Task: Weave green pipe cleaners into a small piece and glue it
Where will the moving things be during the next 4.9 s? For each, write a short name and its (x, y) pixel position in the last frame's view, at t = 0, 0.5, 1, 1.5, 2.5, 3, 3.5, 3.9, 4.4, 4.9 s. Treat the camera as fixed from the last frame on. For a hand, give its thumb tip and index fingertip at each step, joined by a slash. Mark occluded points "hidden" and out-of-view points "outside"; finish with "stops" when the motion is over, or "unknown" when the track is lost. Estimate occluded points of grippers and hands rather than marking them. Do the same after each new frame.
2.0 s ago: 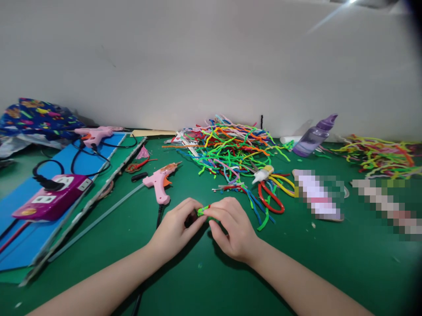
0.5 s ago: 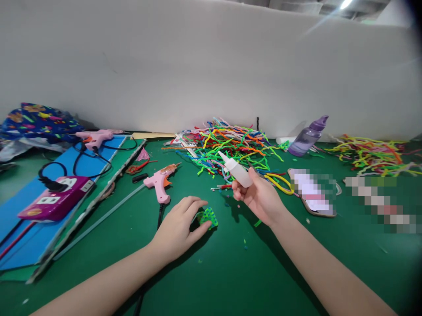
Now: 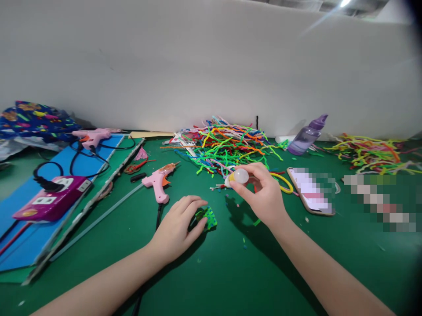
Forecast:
small white glue bottle with yellow label: (237, 177) (221, 206) (216, 191) (219, 189) (214, 180) (213, 183) stops
left hand: (204, 219)/(209, 206) (204, 220)/(213, 206) (215, 202)/(214, 186) (221, 185)/(221, 167) (214, 190)/(215, 183) (212, 191)/(215, 185) (211, 192)/(214, 188) stops
right hand: (233, 182)/(236, 172) (217, 200)/(223, 189) (222, 205)/(231, 171) (223, 203)/(221, 188) (230, 191)/(237, 166) (224, 199)/(230, 202) (223, 200)/(227, 197) (227, 192)/(234, 174) (223, 199)/(232, 163) (221, 201)/(230, 161)

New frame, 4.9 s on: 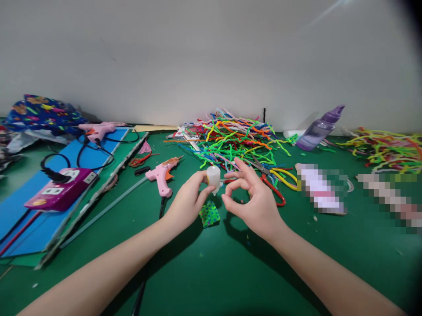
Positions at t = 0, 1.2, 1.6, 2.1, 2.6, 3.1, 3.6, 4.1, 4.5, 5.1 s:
small white glue bottle with yellow label: (214, 178) (218, 183) (221, 184) (213, 176) (215, 178) (222, 188) (217, 181) (215, 179) (223, 182) (233, 179)
left hand: (212, 186)/(214, 182) (218, 187)/(223, 175) (219, 189)/(221, 177) (215, 180)/(215, 168) (220, 189)/(217, 173) (223, 197)/(217, 182) (221, 190)/(214, 176) (220, 191)/(212, 176) (224, 196)/(222, 179) (221, 192)/(222, 173)
right hand: (224, 197)/(235, 155) (232, 187)/(238, 195) (232, 188)/(238, 192) (240, 179)/(244, 176) (230, 192)/(237, 156) (222, 196)/(224, 178) (232, 191)/(240, 151) (224, 194)/(230, 165) (227, 191)/(226, 174) (232, 181)/(229, 175)

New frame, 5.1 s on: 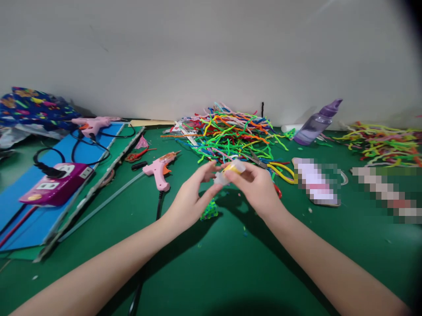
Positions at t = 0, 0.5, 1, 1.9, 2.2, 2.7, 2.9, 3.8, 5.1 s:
small white glue bottle with yellow label: (230, 172) (237, 169) (239, 168) (240, 169) (241, 168) (243, 170) stops
left hand: (218, 185)/(219, 167) (220, 188)/(219, 185) (222, 186)/(220, 191) (221, 184)/(219, 189) (221, 185)/(222, 186) (224, 190)/(224, 191) (222, 191)/(225, 193) (219, 192)/(219, 195) (215, 192)/(220, 190)
right hand: (228, 174)/(226, 168) (247, 156)/(243, 161) (247, 157)/(243, 162) (249, 156)/(244, 160) (249, 155)/(246, 160) (247, 158)/(242, 164) (246, 158)/(241, 164) (245, 166)/(242, 166) (246, 160)/(239, 164)

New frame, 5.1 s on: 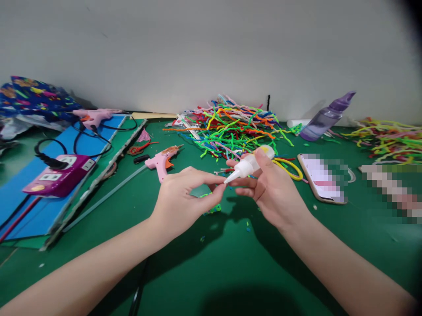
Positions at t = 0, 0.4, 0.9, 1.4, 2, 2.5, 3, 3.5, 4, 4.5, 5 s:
small white glue bottle with yellow label: (251, 163) (257, 158) (260, 159) (266, 165) (264, 169) (266, 162) (265, 162) (267, 166) (265, 164) (270, 169) (270, 167)
left hand: (220, 187)/(225, 185) (224, 186)/(228, 187) (228, 187)/(229, 191) (224, 186)/(222, 193) (223, 188)/(221, 196) (229, 188)/(233, 192) (229, 190)/(231, 197) (226, 190)/(224, 199) (230, 189)/(230, 197) (230, 193)/(233, 199) (233, 193)/(231, 203)
right hand: (253, 153)/(245, 158) (252, 159)/(249, 152) (256, 156)/(256, 151) (248, 169)/(264, 149) (248, 171)/(264, 155) (258, 160)/(263, 150) (258, 162)/(261, 154) (253, 169)/(264, 153) (261, 163)/(261, 155) (264, 160)/(265, 164) (257, 161)/(260, 159)

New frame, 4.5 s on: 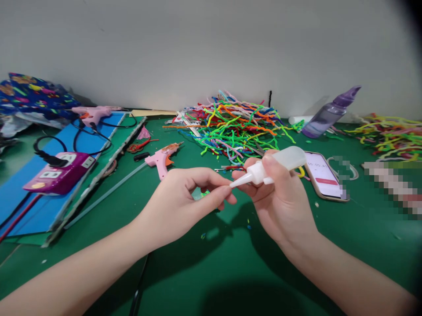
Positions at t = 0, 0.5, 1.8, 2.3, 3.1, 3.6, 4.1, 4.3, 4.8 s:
small white glue bottle with yellow label: (272, 166) (272, 164) (264, 166) (264, 167) (257, 170) (255, 175) (250, 176) (247, 179) (246, 180)
left hand: (230, 191)/(234, 197) (234, 190)/(232, 201) (235, 189)/(234, 198) (234, 187)/(234, 197) (225, 191)/(231, 192) (221, 195)/(222, 201) (223, 196)/(223, 207) (224, 196)/(224, 207) (231, 196)/(231, 209)
right hand: (267, 157)/(267, 161) (259, 157)/(262, 155) (263, 154)/(252, 164) (262, 156)/(252, 165) (251, 158)/(249, 165) (247, 163)/(247, 169) (247, 163)/(243, 171) (246, 163)/(243, 174) (249, 162)/(241, 177)

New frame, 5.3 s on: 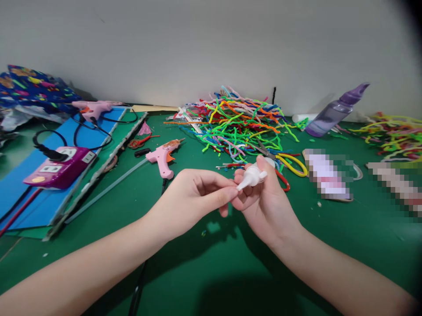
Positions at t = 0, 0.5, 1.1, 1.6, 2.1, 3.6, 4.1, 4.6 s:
small white glue bottle with yellow label: (255, 174) (261, 169) (261, 169) (266, 167) (275, 172) (276, 171) (271, 173) (261, 174)
left hand: (239, 193)/(241, 202) (240, 188)/(240, 197) (232, 187)/(224, 195) (231, 186)/(223, 193) (234, 188)/(236, 202) (236, 186)/(232, 190) (234, 187)/(229, 192) (236, 191)/(228, 196)
right hand: (261, 154)/(248, 169) (267, 153)/(251, 166) (255, 159)/(250, 164) (258, 159)/(257, 161) (261, 158)/(260, 159) (266, 155)/(260, 164) (262, 157)/(256, 165) (262, 151)/(250, 168)

